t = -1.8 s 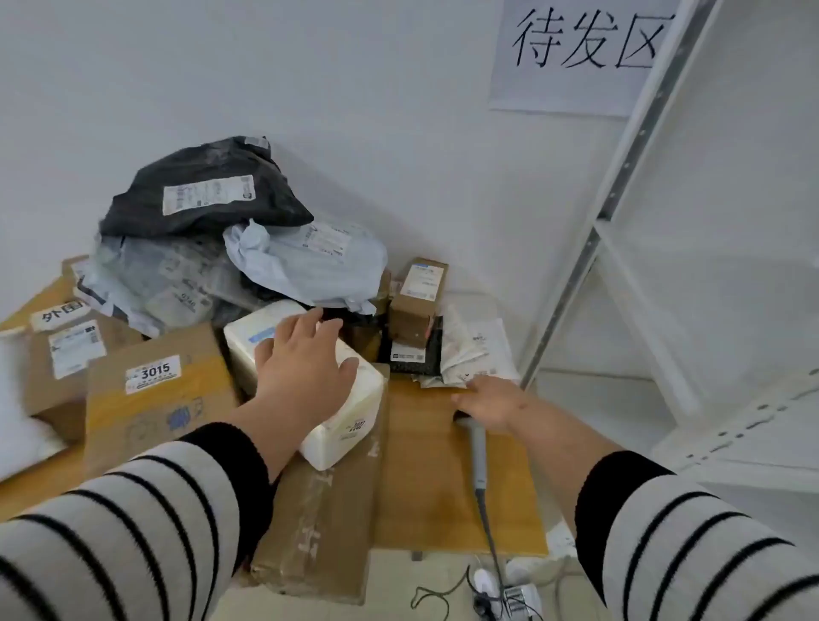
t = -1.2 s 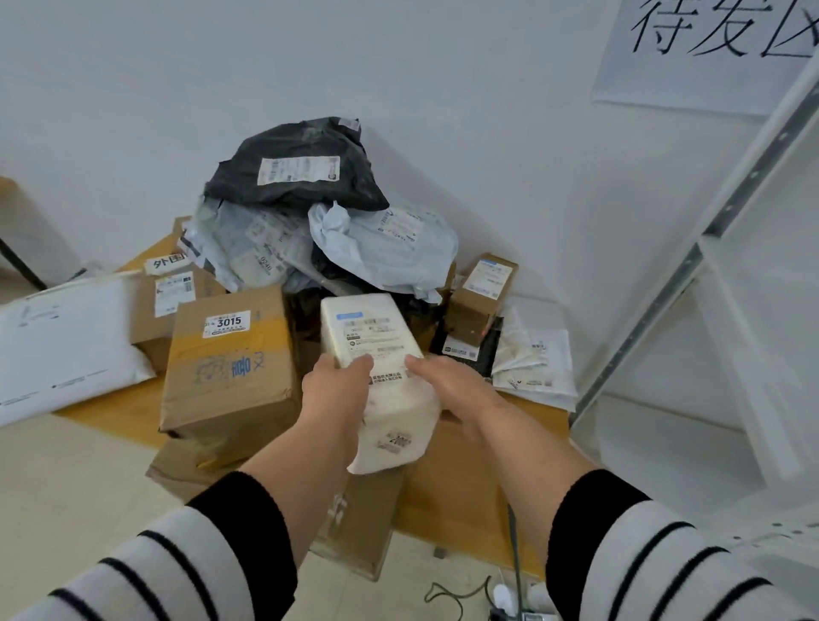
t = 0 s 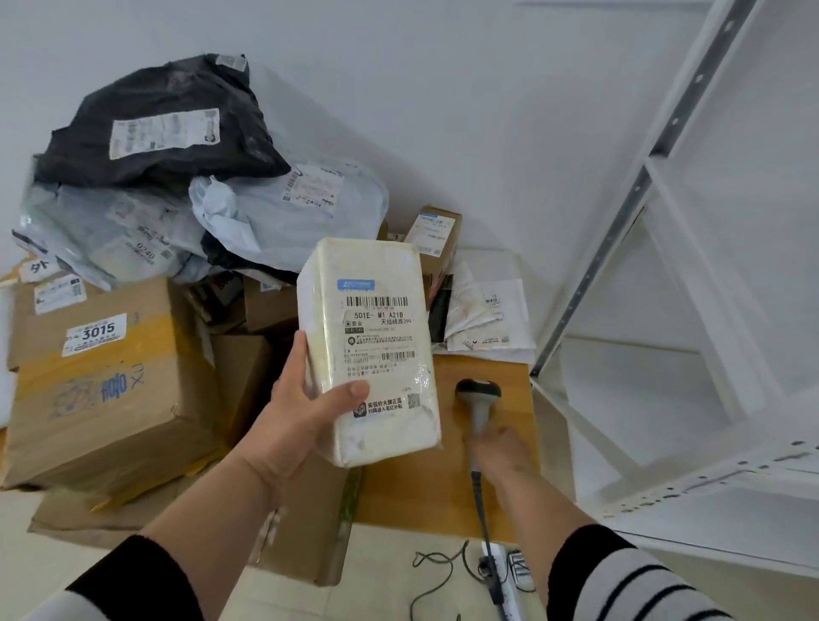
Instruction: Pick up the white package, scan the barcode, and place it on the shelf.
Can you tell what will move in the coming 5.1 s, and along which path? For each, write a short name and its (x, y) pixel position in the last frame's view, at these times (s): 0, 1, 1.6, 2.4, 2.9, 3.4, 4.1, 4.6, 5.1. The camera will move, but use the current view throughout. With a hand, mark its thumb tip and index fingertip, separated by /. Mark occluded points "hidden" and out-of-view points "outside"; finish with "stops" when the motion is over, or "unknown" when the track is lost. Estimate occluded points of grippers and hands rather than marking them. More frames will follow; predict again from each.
white wrapped package: (371, 352) (343, 360) (310, 316) (318, 314) (365, 354) (485, 423) outside outside (753, 307)
gray barcode scanner: (480, 416) (511, 479) (470, 516) (505, 541) (538, 478) (684, 596) outside outside outside
left hand: (371, 392)/(343, 330) (323, 431)/(273, 362) (250, 413)/(177, 323) (261, 424)/(221, 310) (322, 452)/(303, 346) (496, 560)/(484, 449) outside outside outside
right hand: (466, 431)/(484, 437) (485, 553)/(423, 461) (391, 605)/(393, 504) outside/(429, 522) (470, 558)/(491, 515) outside/(639, 570) unknown

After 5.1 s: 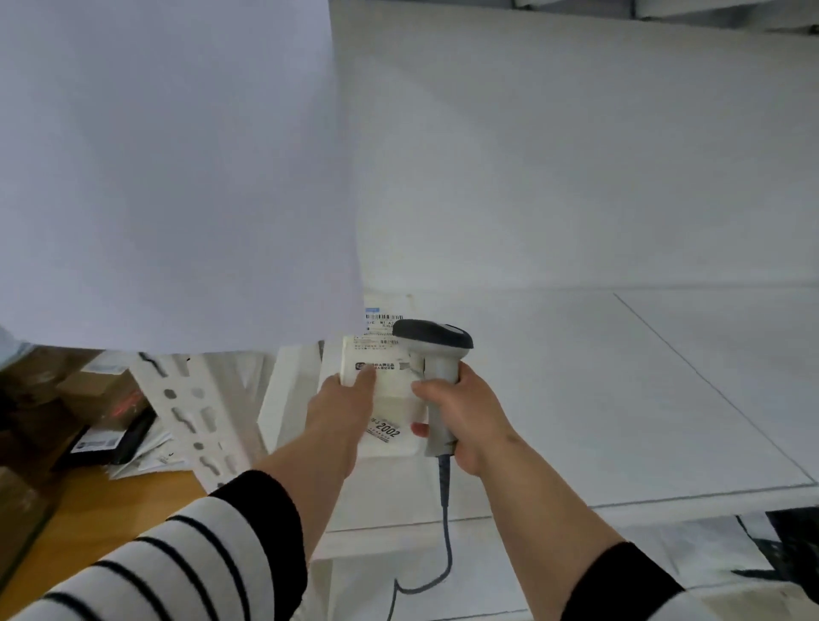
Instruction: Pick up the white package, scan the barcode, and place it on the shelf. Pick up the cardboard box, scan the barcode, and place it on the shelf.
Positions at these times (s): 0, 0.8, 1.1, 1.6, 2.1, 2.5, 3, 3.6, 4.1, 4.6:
white wrapped package: (384, 378) (348, 304) (354, 297) (346, 291) (368, 286) stops
gray barcode scanner: (439, 378) (396, 298) (399, 303) (389, 292) (409, 330) (372, 509) outside outside outside outside
long taped cardboard box: (18, 519) (18, 519) (18, 519) (18, 519) (18, 519) (18, 519) (18, 519) outside (52, 612) outside
left hand: (365, 360)/(356, 378) (336, 297)/(332, 314) (339, 296)/(335, 306) (351, 301)/(338, 299) (387, 356)/(384, 355) (242, 591)/(256, 602) outside outside outside outside
right hand: (414, 386)/(416, 369) (378, 294)/(382, 294) (382, 300)/(385, 297) (369, 285)/(375, 287) (388, 324)/(390, 335) (332, 513)/(339, 501) outside outside outside outside

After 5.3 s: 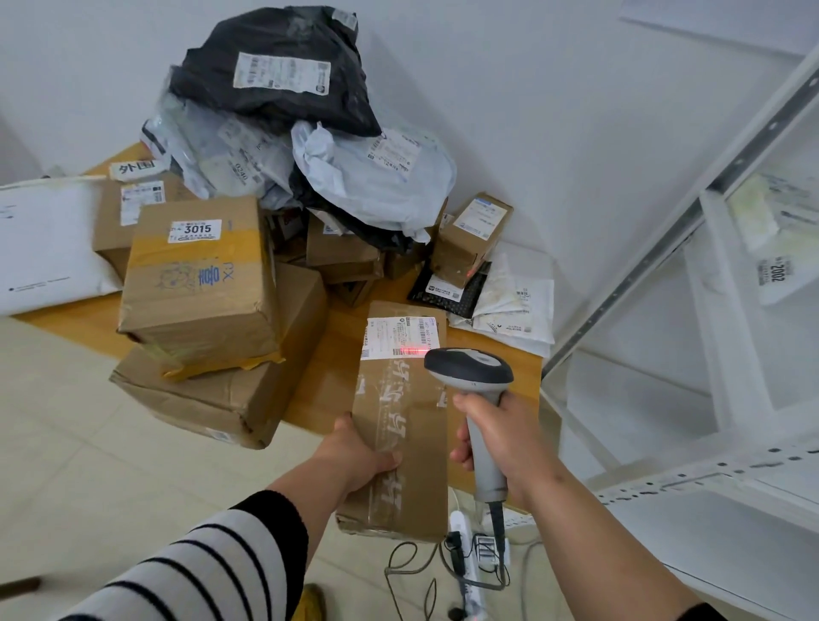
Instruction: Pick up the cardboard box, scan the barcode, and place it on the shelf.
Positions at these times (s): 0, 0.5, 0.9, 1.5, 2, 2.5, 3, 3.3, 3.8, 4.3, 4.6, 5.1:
gray barcode scanner: (479, 414) (478, 413) (480, 410) (543, 410) (571, 423) (571, 418) (571, 420) (531, 436) (534, 462) outside outside outside
long taped cardboard box: (398, 420) (398, 420) (398, 420) (396, 415) (400, 411) (399, 411) (398, 410) (408, 424) (435, 471) outside outside outside
left hand: (405, 454)/(360, 421) (405, 455)/(360, 421) (402, 453)/(357, 409) (414, 452)/(383, 365) (403, 456)/(385, 365) (402, 458)/(386, 367) (404, 456)/(387, 366) (430, 454)/(391, 371) (453, 471)/(410, 457) (558, 591)/(496, 568) outside outside
right hand: (453, 400)/(456, 415) (452, 399)/(453, 410) (454, 396)/(457, 406) (519, 407)/(523, 419) (559, 423)/(564, 441) (561, 424)/(569, 438) (555, 423)/(561, 436) (507, 425)/(507, 422) (512, 450)/(511, 437) outside/(695, 603) outside outside

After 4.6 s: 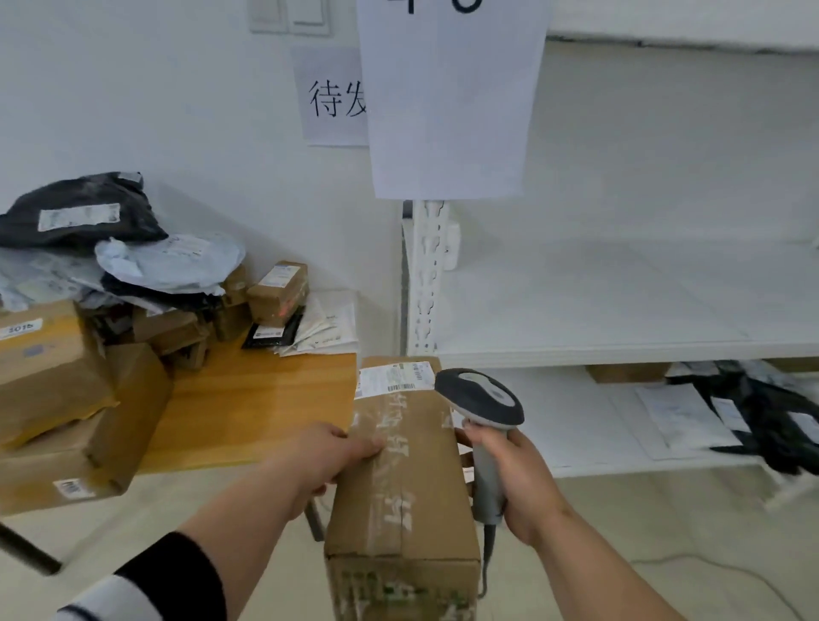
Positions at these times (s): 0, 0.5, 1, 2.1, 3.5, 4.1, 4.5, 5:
gray barcode scanner: (485, 435) (600, 352) (536, 281) (535, 288) (127, 336) (63, 329) (49, 327) (46, 318)
long taped cardboard box: (402, 480) (523, 382) (485, 305) (466, 291) stops
yellow-taped cardboard box labeled 3015: (45, 371) (45, 371) (45, 371) (45, 371) (48, 371) (78, 375) stops
left hand: (387, 432)/(359, 442) (521, 349)/(498, 341) (520, 350)/(486, 287) (427, 331)/(419, 306) outside (8, 369)/outside stops
right hand: (462, 430)/(456, 425) (581, 338)/(571, 335) (523, 273)/(518, 267) (516, 285)/(519, 291) (92, 330)/(104, 342) (34, 323)/(42, 336) (17, 319)/(28, 334) (13, 312)/(25, 325)

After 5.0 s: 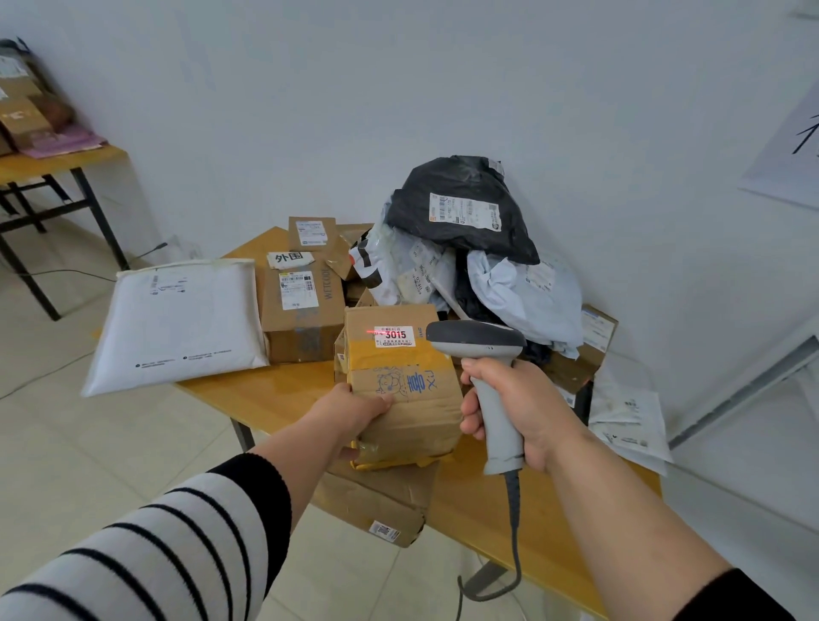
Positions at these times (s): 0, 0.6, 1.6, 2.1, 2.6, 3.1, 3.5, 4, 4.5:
gray barcode scanner: (490, 388) (490, 383) (509, 424) (716, 557) outside hidden hidden outside outside
yellow-taped cardboard box labeled 3015: (401, 384) (403, 383) (435, 410) (610, 512) outside hidden hidden outside outside
left hand: (392, 393)/(366, 393) (391, 392)/(365, 392) (412, 418)/(394, 415) (562, 507)/(538, 497) outside unknown
right hand: (459, 364)/(460, 382) (458, 359)/(460, 375) (482, 407)/(481, 406) (681, 531)/(668, 523) outside unknown

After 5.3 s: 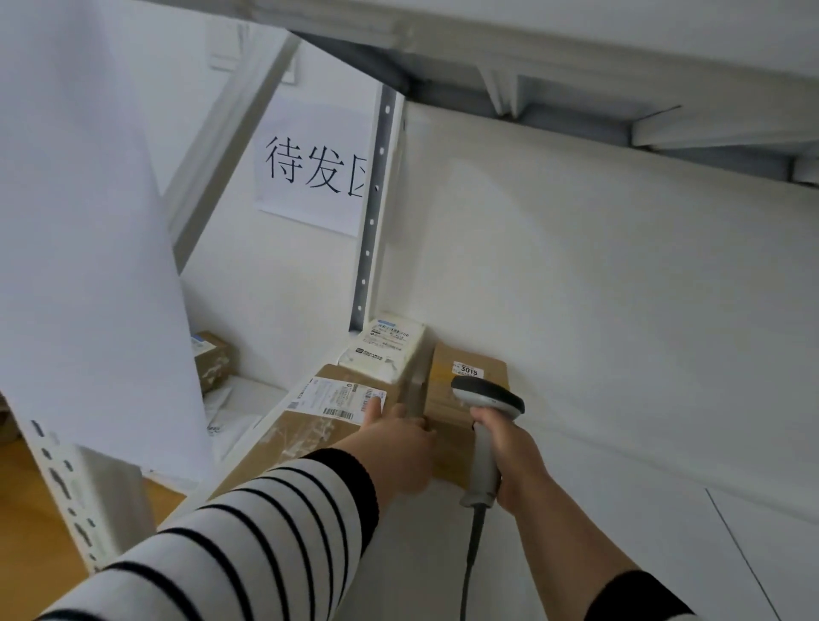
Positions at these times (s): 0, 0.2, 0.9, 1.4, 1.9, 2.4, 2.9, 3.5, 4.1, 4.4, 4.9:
gray barcode scanner: (485, 431) (480, 427) (473, 429) (457, 531) outside outside outside outside outside outside outside
yellow-taped cardboard box labeled 3015: (458, 412) (457, 404) (439, 408) (439, 408) (439, 408) (439, 408) hidden hidden hidden hidden hidden
left hand: (406, 460)/(427, 432) (405, 450)/(425, 418) (388, 454)/(412, 421) (368, 562)/(397, 505) outside outside outside outside outside stops
right hand: (468, 410)/(468, 425) (464, 405)/(477, 412) (456, 409)/(455, 422) (427, 507)/(428, 508) outside outside outside outside outside outside outside

